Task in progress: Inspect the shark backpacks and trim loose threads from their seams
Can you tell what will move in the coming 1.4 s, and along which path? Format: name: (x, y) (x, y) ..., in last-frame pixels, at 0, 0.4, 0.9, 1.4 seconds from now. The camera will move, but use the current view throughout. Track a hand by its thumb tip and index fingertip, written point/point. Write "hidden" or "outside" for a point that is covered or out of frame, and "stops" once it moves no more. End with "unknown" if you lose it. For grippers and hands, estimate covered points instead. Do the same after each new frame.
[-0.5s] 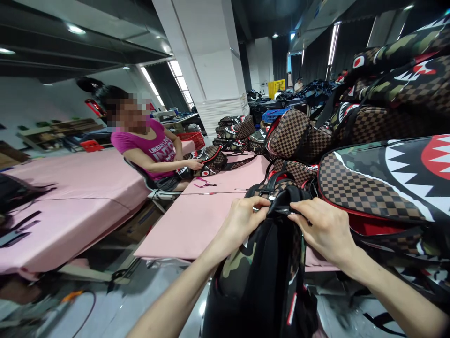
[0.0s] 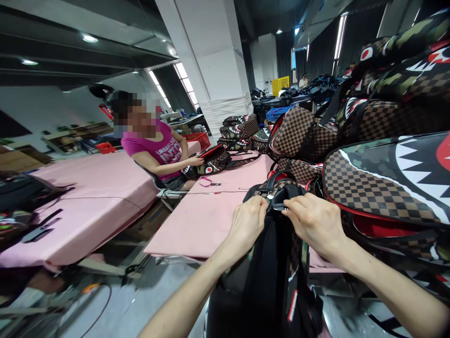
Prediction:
small black thread snips: (280, 207) (279, 205) (279, 205) (316, 195)
left hand: (264, 204)/(266, 210) (264, 204)/(267, 210) (267, 204)/(270, 209) (253, 206)/(259, 213)
right hand: (286, 207)/(286, 205) (284, 206)/(287, 208) (291, 207)/(287, 214) (307, 200)/(308, 191)

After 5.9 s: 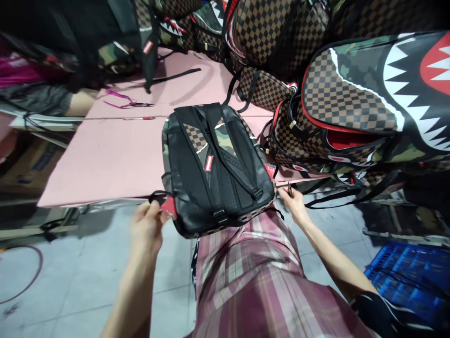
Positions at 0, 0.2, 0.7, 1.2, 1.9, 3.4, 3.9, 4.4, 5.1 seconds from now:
camo and checkered shark backpack with black back panel: (214, 169) (218, 167) (224, 168) (224, 168) (224, 168) (216, 167) (219, 170) (222, 169) (226, 166)
small black thread snips: (287, 189) (286, 198) (285, 205) (282, 206) (278, 209) (220, 230) (248, 217) (284, 197) (284, 192)
left hand: (157, 201)/(156, 205) (241, 196)/(245, 194) (272, 197)/(266, 200) (270, 200)/(267, 202) (199, 237)/(213, 226) (196, 212)/(207, 213) (193, 215)/(198, 219) (218, 217)/(219, 220) (264, 192)/(264, 191)
right hand: (278, 189)/(279, 192) (281, 198)/(280, 199) (283, 208)/(283, 204) (280, 208)/(278, 204) (268, 211)/(264, 211) (220, 227)/(224, 221) (255, 215)/(246, 209) (281, 196)/(277, 193) (283, 191)/(280, 190)

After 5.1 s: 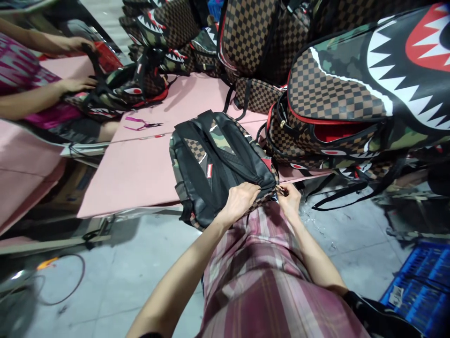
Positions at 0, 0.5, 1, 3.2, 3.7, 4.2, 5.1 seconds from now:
camo and checkered shark backpack with black back panel: (221, 169) (220, 169) (216, 169) (226, 177) (220, 178) (228, 180) (225, 176)
small black thread snips: (281, 191) (283, 194) (279, 200) (251, 178) (242, 186) (253, 177) (256, 175)
left hand: (259, 191)/(260, 191) (210, 211)/(211, 201) (192, 193)/(194, 194) unknown
right hand: (279, 190)/(276, 189) (279, 195)/(276, 194) (273, 200)/(276, 204) (241, 185)/(242, 179) (239, 186)/(241, 181) (240, 182)/(246, 179) (244, 181)/(248, 181)

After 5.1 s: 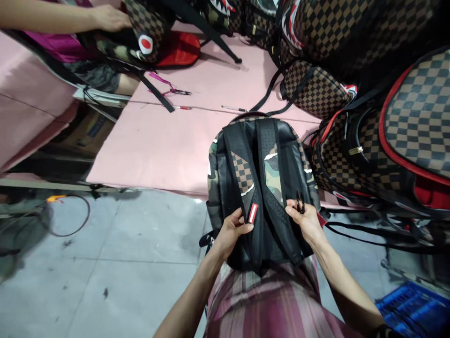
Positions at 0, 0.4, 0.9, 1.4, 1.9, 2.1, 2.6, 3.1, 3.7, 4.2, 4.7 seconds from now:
camo and checkered shark backpack with black back panel: (262, 192) (260, 191) (261, 191) (261, 193) (262, 193) (261, 193) (261, 192) (261, 192) (262, 193) (262, 195) (268, 204)
small black thread snips: (300, 204) (300, 204) (299, 204) (299, 203) (294, 197) (293, 197) (295, 198) (297, 198) (298, 199) (283, 207) (283, 161)
left hand: (255, 228)/(253, 213) (255, 227)/(254, 212) (267, 202)/(265, 199) (266, 202)/(268, 205) (262, 196)/(260, 194) (272, 200)/(262, 189) (267, 192)/(262, 191) (273, 210)/(270, 204) (273, 205)/(271, 212) (276, 206)/(276, 212) (246, 168)/(241, 159)
right hand: (285, 208)/(286, 204) (286, 208)/(286, 204) (286, 209)/(285, 205) (285, 207)/(285, 205) (279, 204)/(280, 193) (278, 204)/(281, 193) (279, 204)/(282, 194) (281, 204)/(284, 194) (281, 204)/(284, 194) (282, 209)/(283, 206) (275, 161)/(276, 154)

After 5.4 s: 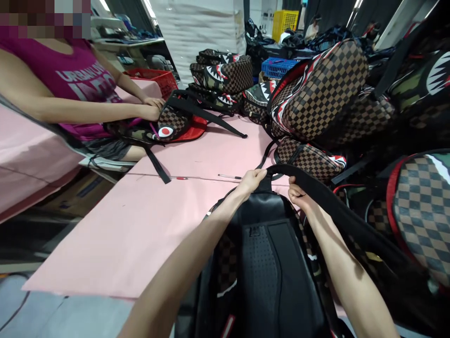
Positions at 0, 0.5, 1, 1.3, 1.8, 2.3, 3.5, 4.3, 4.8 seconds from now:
camo and checkered shark backpack with black back panel: (264, 268) (260, 270) outside outside outside outside (249, 305) (239, 282) (239, 286)
small black thread snips: hidden hidden (313, 265) (311, 279) (271, 230) (285, 229) (262, 154) (243, 173) (244, 158)
left hand: (267, 170)/(269, 176) (264, 169)/(262, 180) (251, 202)/(242, 202) (256, 268)/(264, 263) (266, 270)/(262, 291) outside (214, 177)/(216, 180) unknown
right hand: (294, 178)/(295, 181) (290, 191)/(290, 198) (296, 272)/(302, 280) (292, 286)/(291, 284) (263, 236)/(268, 243) (276, 227)/(276, 231) (275, 153)/(271, 155) (228, 175)/(232, 185) (228, 164)/(236, 175)

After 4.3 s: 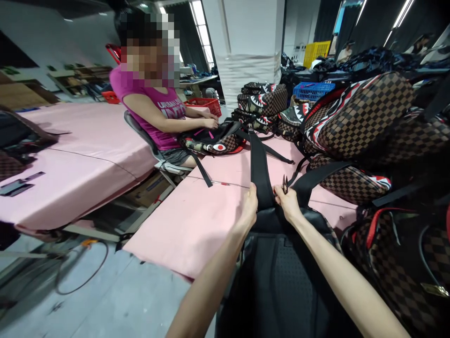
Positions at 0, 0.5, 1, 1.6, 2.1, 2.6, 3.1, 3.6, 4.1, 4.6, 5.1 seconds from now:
camo and checkered shark backpack with black back panel: (281, 282) (284, 282) (284, 291) (301, 321) (296, 328) outside outside (301, 337) (299, 337) outside outside
small black thread snips: (285, 185) (290, 172) (291, 198) (325, 186) (303, 239) (305, 301) (312, 317) (308, 259) (303, 254) (302, 255) (325, 245)
right hand: (272, 185)/(274, 194) (277, 176)/(281, 185) (277, 196)/(281, 205) (308, 189)/(306, 183) (304, 243)/(305, 237) (315, 281)/(309, 285) (318, 295)/(313, 296) (310, 257)/(309, 254) (305, 255)/(302, 251) (306, 258)/(303, 253) (307, 244)/(307, 241)

